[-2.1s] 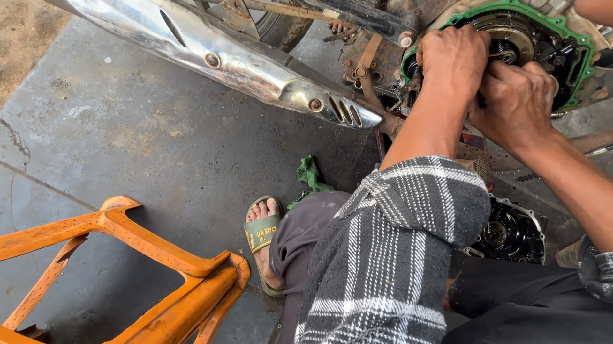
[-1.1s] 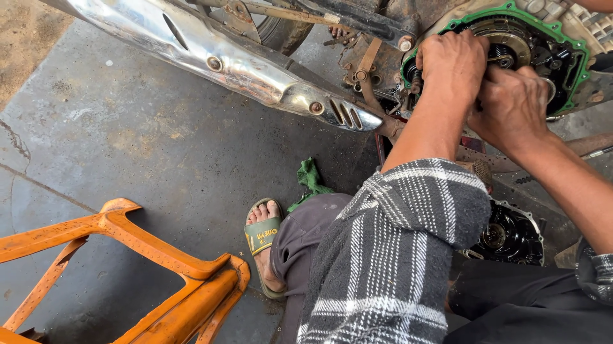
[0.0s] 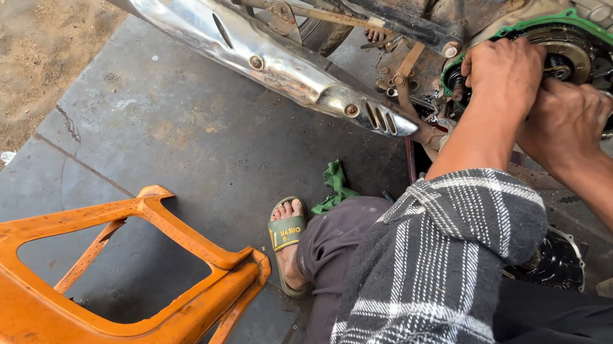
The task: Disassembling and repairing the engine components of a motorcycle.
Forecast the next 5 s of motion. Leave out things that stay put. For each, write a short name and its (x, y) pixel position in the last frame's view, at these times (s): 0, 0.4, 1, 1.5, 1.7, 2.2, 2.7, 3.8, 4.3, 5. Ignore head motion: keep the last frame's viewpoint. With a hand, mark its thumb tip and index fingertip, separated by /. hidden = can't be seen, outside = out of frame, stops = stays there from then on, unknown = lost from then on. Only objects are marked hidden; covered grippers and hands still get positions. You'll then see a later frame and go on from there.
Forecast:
left hand: (518, 66)/(518, 63) (517, 69)/(517, 69) (517, 70)/(517, 70) (516, 75)/(521, 66) (516, 73)/(520, 67) (513, 74)/(515, 69) (513, 73)/(511, 72) (511, 78)/(512, 73) (511, 71)/(517, 68) (512, 70)/(513, 68)
right hand: (512, 107)/(543, 116) (508, 115)/(546, 122) (506, 116)/(530, 121) (517, 112)/(536, 121) (511, 113)/(534, 120) (520, 113)/(530, 123) (517, 118)/(533, 121) (525, 132)/(529, 122) (585, 238)/(577, 230) (578, 231)/(580, 227)

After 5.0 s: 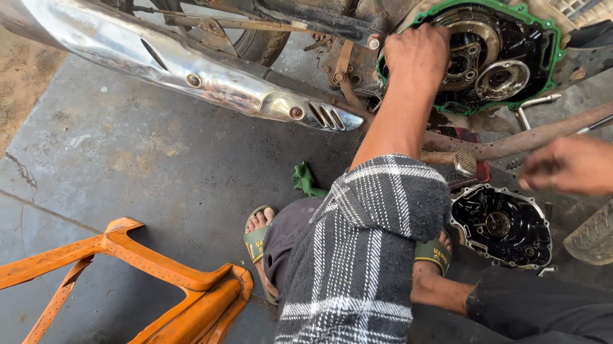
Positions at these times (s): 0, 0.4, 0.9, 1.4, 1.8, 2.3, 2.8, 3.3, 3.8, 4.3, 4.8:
metal clutch lifter plate: (462, 63) (462, 63) (461, 61) (470, 69) (512, 153) hidden hidden hidden hidden hidden hidden
left hand: (434, 45)/(436, 43) (435, 47)/(427, 40) (442, 56)/(432, 40) (425, 53)/(425, 41) (425, 53)/(429, 35) (420, 45)/(425, 44) (427, 58)/(423, 45) (426, 54)/(422, 42) (423, 55)/(420, 39) (415, 51)/(416, 38) (434, 50)/(430, 36)
right hand: (522, 185)/(523, 181) (465, 78)/(477, 55) (456, 69)/(476, 52) (477, 64)/(479, 56) (518, 155)/(514, 148) (531, 200)/(523, 188) (449, 86)/(470, 42) (458, 60)/(466, 41) (459, 61)/(469, 39) (452, 66)/(467, 38) (461, 65)/(471, 47)

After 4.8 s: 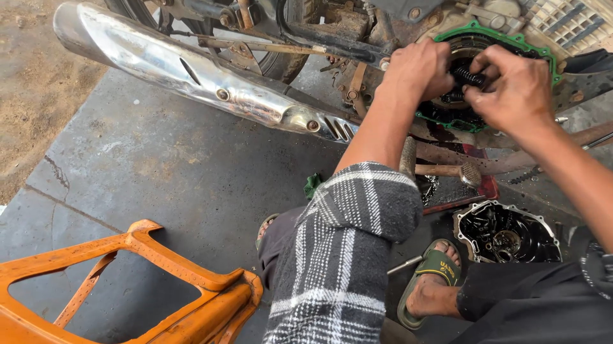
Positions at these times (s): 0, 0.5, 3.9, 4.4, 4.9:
bunch of black clutch springs: (462, 84) (440, 92) (458, 215) (501, 239) (482, 243)
left hand: (443, 75)/(439, 63) (435, 76)/(430, 70) (457, 201)/(443, 213) (508, 225)/(503, 230) (482, 257)/(471, 236)
right hand: (470, 89)/(478, 73) (448, 90)/(454, 81) (466, 215)/(463, 213) (502, 245)/(504, 230) (557, 267)/(542, 240)

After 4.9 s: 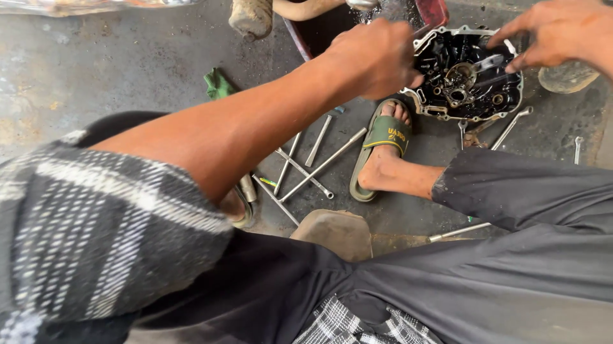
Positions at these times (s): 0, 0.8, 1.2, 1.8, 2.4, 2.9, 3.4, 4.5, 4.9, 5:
green cloth rag: (219, 86) (208, 141) (207, 90) (205, 77) (196, 92) (233, 103) (215, 92) (268, 117) (259, 116) (252, 114)
left hand: (419, 80)/(406, 61) (203, 115)/(205, 110) (229, 114)/(222, 104) (225, 68)/(220, 68) (218, 86)/(210, 89) (243, 91)/(241, 90) (225, 98)/(214, 87) (294, 124)/(266, 86) (253, 96)/(247, 97) (255, 97)/(244, 95)
right hand: (513, 68)/(497, 44) (242, 148)/(225, 112) (239, 101)/(242, 101) (233, 84)/(228, 78) (230, 102)/(230, 87) (251, 98)/(244, 93) (226, 95)/(223, 84) (278, 98)/(274, 103) (263, 97)/(258, 94) (259, 96)/(251, 92)

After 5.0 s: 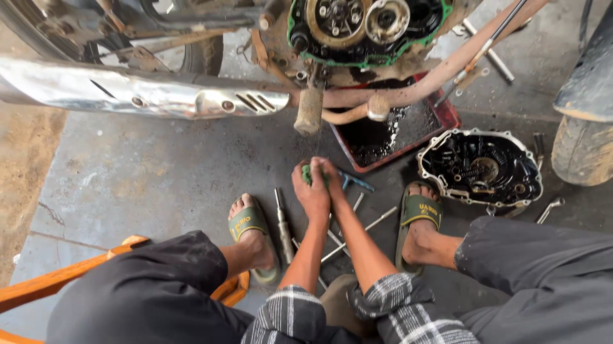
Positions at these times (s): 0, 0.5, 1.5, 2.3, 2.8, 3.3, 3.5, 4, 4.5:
green cloth rag: (311, 175) (280, 176) (330, 181) (301, 184) (322, 184) (342, 174) (331, 180) (329, 213) (323, 206)
left hand: (315, 163)/(307, 162) (270, 169)/(268, 169) (317, 159)/(313, 164) (310, 185)/(302, 182) (307, 168)/(304, 174) (345, 182)/(331, 164) (335, 186)/(322, 167) (321, 206)/(308, 202) (310, 203)/(312, 192)
right hand: (318, 165)/(312, 162) (289, 177)/(279, 167) (331, 175)/(328, 163) (372, 142)/(380, 138) (323, 177)/(327, 165) (345, 167)/(344, 170) (331, 179)/(329, 181) (380, 141)/(383, 144) (386, 142)/(387, 142)

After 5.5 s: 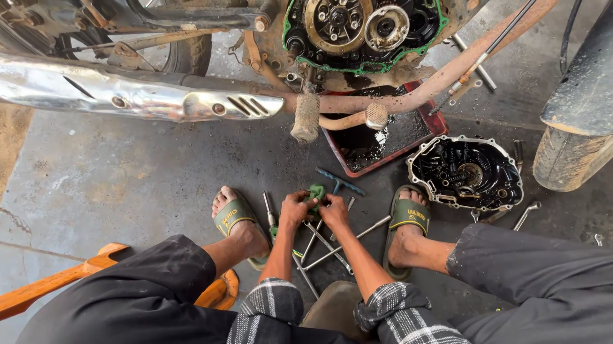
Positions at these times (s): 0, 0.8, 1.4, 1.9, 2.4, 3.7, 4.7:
left hand: (316, 198)/(311, 193) (315, 195)/(309, 179) (307, 202)/(306, 190) (271, 169)/(266, 169) (270, 49)/(274, 37) (316, 9)/outside outside
right hand: (318, 204)/(319, 201) (319, 184)/(311, 184) (318, 196)/(316, 196) (430, 121)/(428, 134) outside outside (375, 17)/outside

